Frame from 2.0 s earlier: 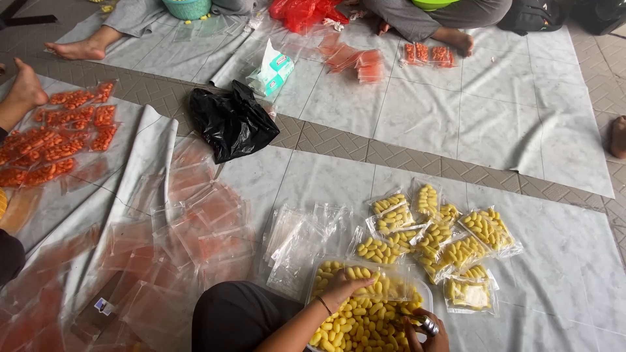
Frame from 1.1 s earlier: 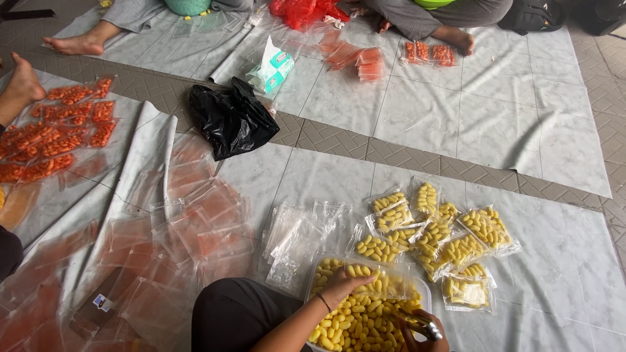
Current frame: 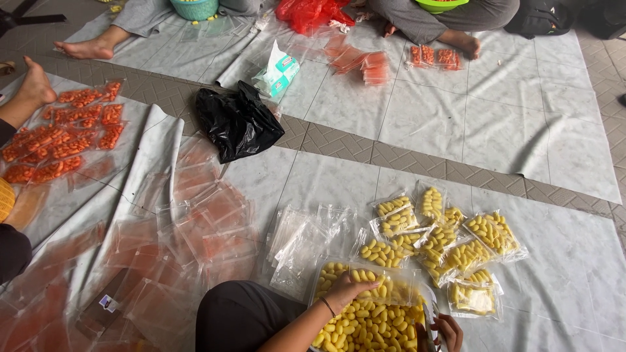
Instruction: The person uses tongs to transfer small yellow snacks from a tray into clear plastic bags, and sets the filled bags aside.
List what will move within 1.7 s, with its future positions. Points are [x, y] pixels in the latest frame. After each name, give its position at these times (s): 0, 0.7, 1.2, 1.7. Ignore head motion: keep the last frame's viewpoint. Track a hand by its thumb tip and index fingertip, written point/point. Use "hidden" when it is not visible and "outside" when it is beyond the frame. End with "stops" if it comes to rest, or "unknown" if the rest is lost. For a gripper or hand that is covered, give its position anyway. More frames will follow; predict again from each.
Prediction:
metal tongs: [430, 330] [421, 326] [423, 327] [417, 325]
right hand: [418, 324]/[436, 320] [408, 326]/[423, 317] [405, 322]/[416, 314] [398, 323]/[411, 311]

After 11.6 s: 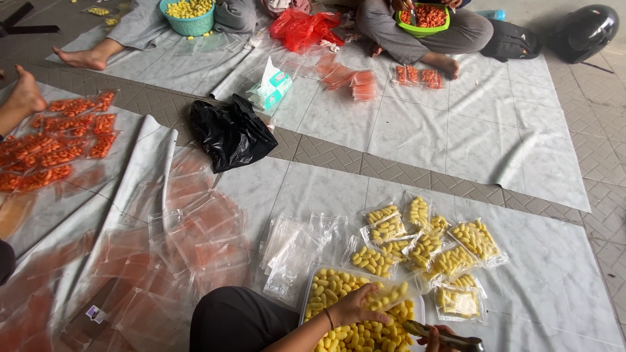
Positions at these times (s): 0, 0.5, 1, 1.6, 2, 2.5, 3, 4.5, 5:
metal tongs: [442, 336] [425, 332] [411, 329] [409, 329] [419, 330] [425, 336] [471, 328] [377, 346] [388, 318]
clear plastic bag of yellow snacks: [387, 296] [388, 289] [389, 302] [390, 298] [377, 300] [374, 292] [378, 297] [370, 309] [361, 289]
left hand: [385, 318]/[381, 290] [379, 307]/[391, 289] [381, 326]/[390, 292] [382, 307]/[389, 292] [383, 312]/[391, 283] [381, 305]/[379, 282] [391, 319]/[384, 290] [379, 311]/[380, 288] [367, 284]/[362, 259]

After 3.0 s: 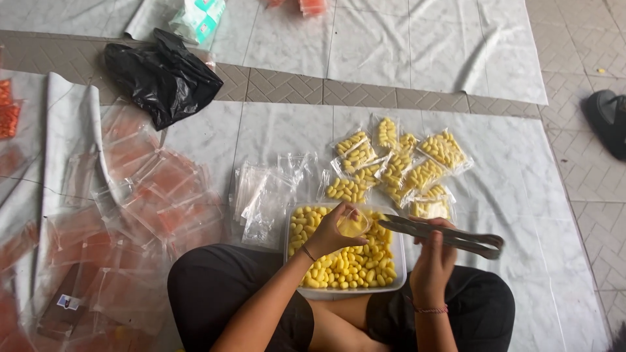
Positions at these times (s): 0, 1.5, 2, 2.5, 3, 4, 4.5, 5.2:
metal tongs: [440, 235] [358, 267] [365, 240] [382, 237] [388, 236] [394, 240] [410, 240] [414, 237]
clear plastic bag of yellow snacks: [352, 225] [347, 236] [336, 221] [340, 225] [346, 224] [346, 224] [349, 225] [351, 230]
left hand: [367, 242]/[358, 217] [356, 237]/[354, 215] [341, 215]/[333, 192] [351, 222]/[346, 204] [357, 232]/[356, 216] [357, 231]/[356, 217] [358, 233]/[357, 219] [359, 239]/[360, 224]
right hand: [434, 231]/[427, 225] [385, 277]/[363, 261] [368, 247]/[368, 236] [368, 236]/[378, 226] [374, 233]/[382, 227] [381, 237]/[392, 231] [393, 235]/[406, 230] [403, 235]/[411, 225]

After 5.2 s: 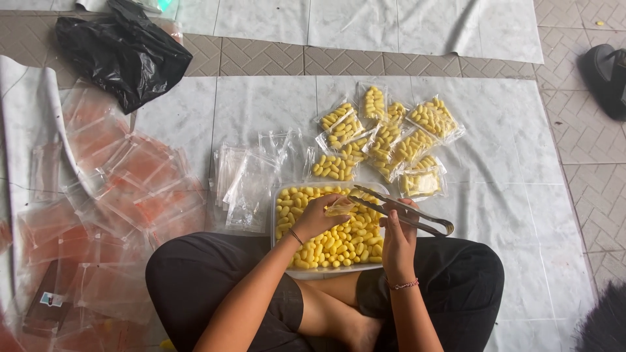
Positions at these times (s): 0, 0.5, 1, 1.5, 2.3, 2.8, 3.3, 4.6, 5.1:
metal tongs: [403, 211] [408, 210] [403, 212] [399, 202] [405, 204] [428, 203] [396, 210] [381, 210] [428, 201]
left hand: [348, 216]/[349, 201] [349, 216]/[350, 201] [333, 193]/[337, 188] [342, 207]/[343, 189] [345, 219]/[355, 202] [343, 207]/[349, 193] [331, 204]/[344, 189] [342, 195]/[342, 198] [346, 213]/[347, 200]
right hand: [392, 210]/[400, 199] [394, 210]/[403, 198] [385, 213]/[398, 202] [382, 199]/[393, 190] [385, 207]/[390, 196] [407, 203]/[419, 189] [384, 209]/[393, 199] [374, 214]/[378, 199] [407, 199]/[419, 186]

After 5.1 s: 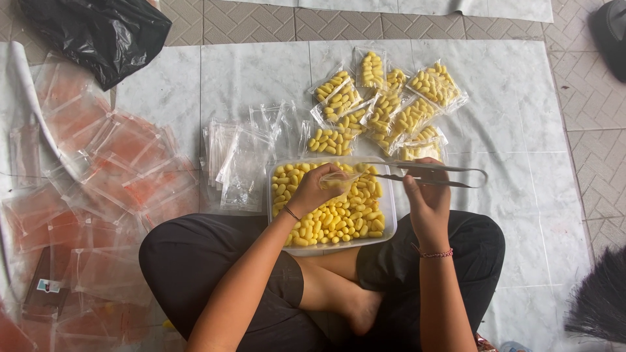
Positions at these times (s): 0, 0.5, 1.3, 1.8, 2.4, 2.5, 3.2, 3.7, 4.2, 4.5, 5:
metal tongs: [428, 175] [423, 172] [405, 178] [356, 218] [350, 213] stops
clear plastic bag of yellow snacks: [339, 184] [345, 182] [338, 183] [327, 184] [342, 194] [343, 194] [342, 192] [349, 179] [354, 173] [355, 163] [349, 166]
left hand: [343, 190]/[344, 176] [345, 193]/[346, 178] [350, 186]/[352, 176] [337, 169]/[341, 166] [354, 191]/[350, 189] [355, 189]/[351, 190] [353, 189]/[351, 184] [348, 194]/[345, 187] [354, 201]/[348, 179] [348, 193]/[344, 174] [351, 185]/[345, 181]
right hand: [407, 174]/[420, 160] [403, 174]/[413, 160] [385, 179]/[392, 165] [372, 213]/[351, 205] [360, 194]/[357, 192] [361, 192]/[358, 193] [360, 178]/[361, 179] [345, 181]/[354, 165] [344, 184]/[354, 176] [345, 189]/[352, 180] [346, 182]/[347, 180]

